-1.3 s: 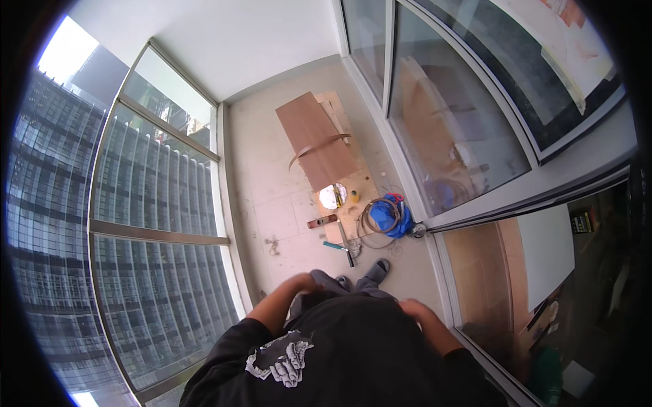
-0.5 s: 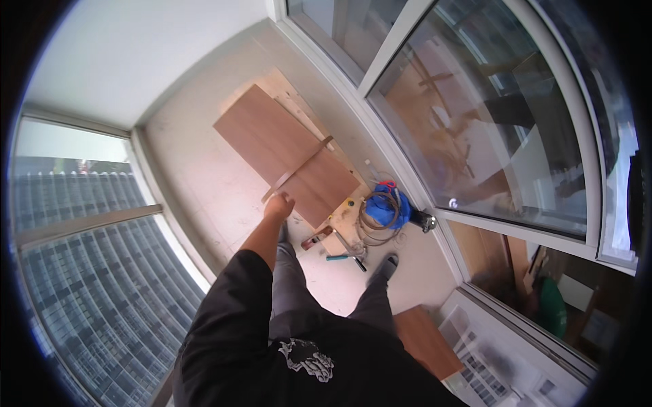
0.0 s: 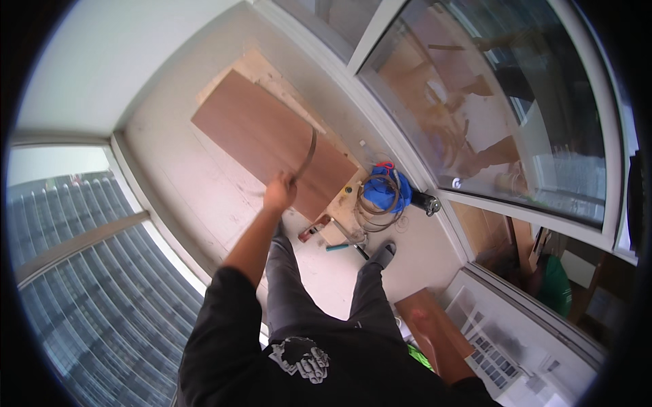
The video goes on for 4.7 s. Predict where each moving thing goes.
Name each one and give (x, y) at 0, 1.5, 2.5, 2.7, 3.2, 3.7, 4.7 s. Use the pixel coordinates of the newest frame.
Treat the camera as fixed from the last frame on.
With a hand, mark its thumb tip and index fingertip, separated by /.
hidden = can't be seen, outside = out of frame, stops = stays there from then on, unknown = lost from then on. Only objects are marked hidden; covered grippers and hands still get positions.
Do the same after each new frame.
brown wood-grain edge banding strip: (304, 166) (543, 336) (537, 352) (534, 354) (528, 364) (510, 352) (550, 331)
left hand: (293, 184)/(292, 177) (582, 340)/(582, 326) (547, 371)/(564, 362) (552, 372)/(570, 363) (545, 376)/(548, 378) (520, 377)/(525, 380) (476, 317)/(467, 314)
right hand: (411, 316)/(411, 314) (541, 340)/(533, 332) (531, 356)/(530, 346) (529, 354)/(528, 343) (522, 371)/(525, 362) (511, 363)/(510, 353) (550, 343)/(544, 338)

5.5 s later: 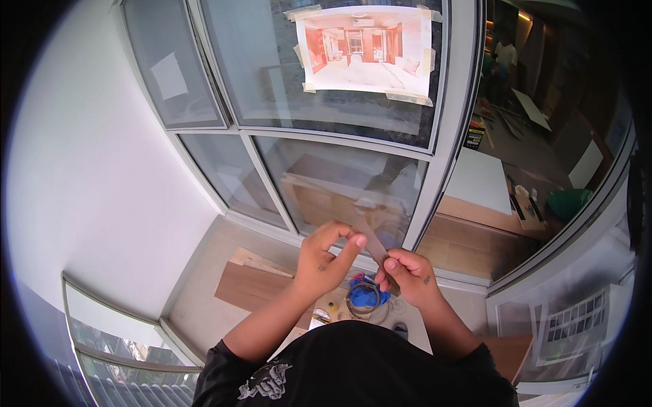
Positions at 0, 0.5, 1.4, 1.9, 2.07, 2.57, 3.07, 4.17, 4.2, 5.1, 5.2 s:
brown wood-grain edge banding strip: (380, 254) (366, 253) (361, 280) (362, 284) (361, 286) (360, 284) (385, 270) (400, 264) (400, 264) (383, 243) (382, 243)
left hand: (361, 240)/(355, 238) (337, 219)/(337, 211) (334, 275)/(345, 261) (331, 285)/(342, 266) (336, 288)/(345, 269) (331, 283)/(335, 257) (318, 298)/(319, 303) (356, 312)/(358, 284) (356, 312)/(357, 285) (320, 301)/(320, 293) (314, 302)/(312, 296)
right hand: (388, 259)/(378, 265) (377, 258)/(371, 267) (369, 281)/(362, 283) (374, 283)/(366, 287) (373, 284)/(364, 289) (375, 285)/(367, 289) (384, 281)/(376, 265) (452, 217)/(426, 203) (452, 217)/(427, 203) (407, 244)/(401, 227) (411, 244)/(404, 229)

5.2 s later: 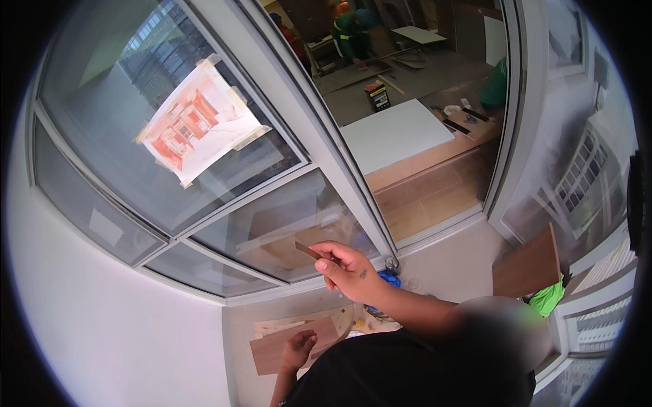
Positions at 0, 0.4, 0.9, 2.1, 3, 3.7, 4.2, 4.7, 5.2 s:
brown wood-grain edge banding strip: (324, 263) (330, 284) (335, 259) (371, 335) (344, 340) (343, 341) (342, 335) stops
left hand: (315, 338)/(312, 333) (331, 327)/(330, 311) (332, 330)/(335, 321) (303, 341)/(291, 343) (297, 337)/(285, 341) unknown
right hand: (317, 263)/(309, 251) (326, 239)/(319, 231) (355, 185)/(344, 183) (353, 313)/(351, 316) (337, 322)/(338, 322) stops

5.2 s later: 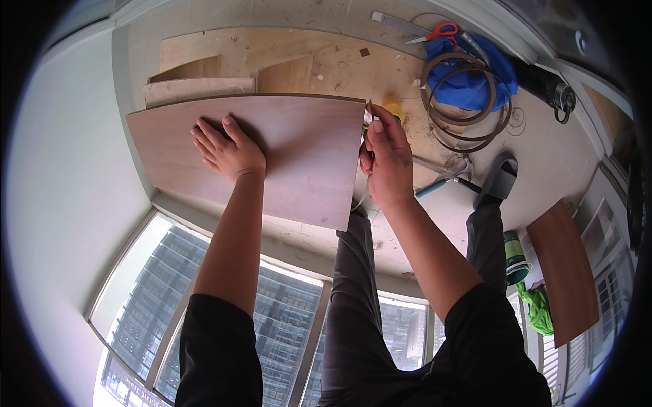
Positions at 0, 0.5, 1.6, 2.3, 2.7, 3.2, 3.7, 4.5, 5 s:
right hand: (375, 121)/(366, 107) (375, 120)/(363, 108) (370, 120)/(362, 110) (371, 118)/(365, 107) (365, 121)/(359, 114) (362, 121)/(356, 113) (365, 109)/(356, 105) (367, 123)/(358, 114) (365, 122)/(358, 115)

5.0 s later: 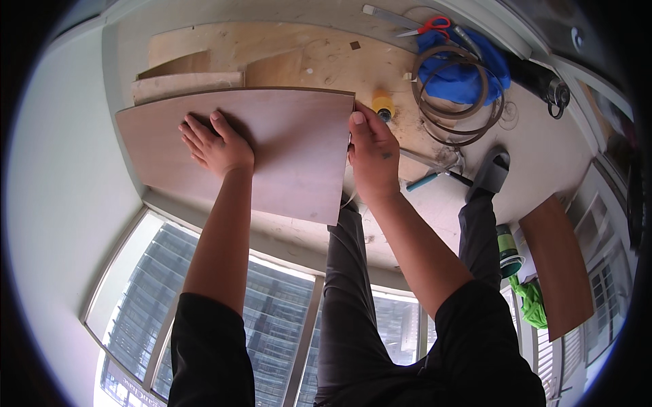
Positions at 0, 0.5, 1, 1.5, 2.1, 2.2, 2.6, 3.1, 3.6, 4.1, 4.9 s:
brown wood-grain edge banding strip: (352, 193) (354, 181) (353, 180) (351, 190) (356, 185) (355, 185) (363, 164) (356, 163) stops
right hand: (354, 115)/(348, 108) (358, 114)/(350, 105) (360, 112)/(352, 105) (363, 113)/(350, 106) (357, 113)/(349, 114) (358, 112)/(349, 115) (363, 108)/(361, 109) (361, 105)/(364, 94) (360, 104)/(361, 97) stops

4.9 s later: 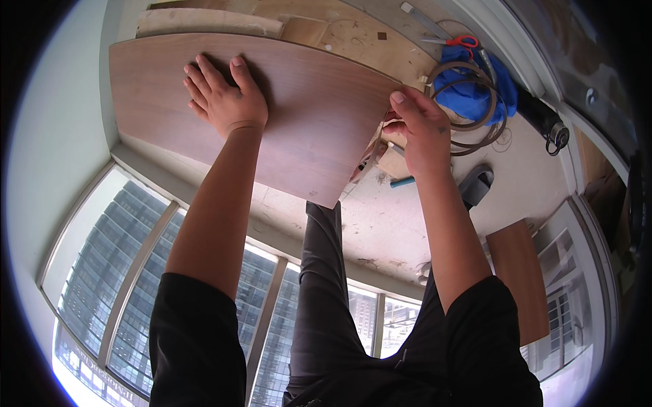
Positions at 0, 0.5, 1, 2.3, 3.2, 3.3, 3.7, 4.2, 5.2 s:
brown wood-grain edge banding strip: (372, 150) (370, 153) (368, 159) (367, 162) (373, 152) (373, 152) (378, 148) stops
right hand: (398, 92)/(391, 87) (394, 98)/(388, 89) (378, 138)/(379, 127) (375, 133)/(373, 127) (397, 106)/(392, 104) (403, 99)/(397, 96) (414, 84)/(405, 79) (411, 88)/(407, 79) (410, 88)/(402, 80)

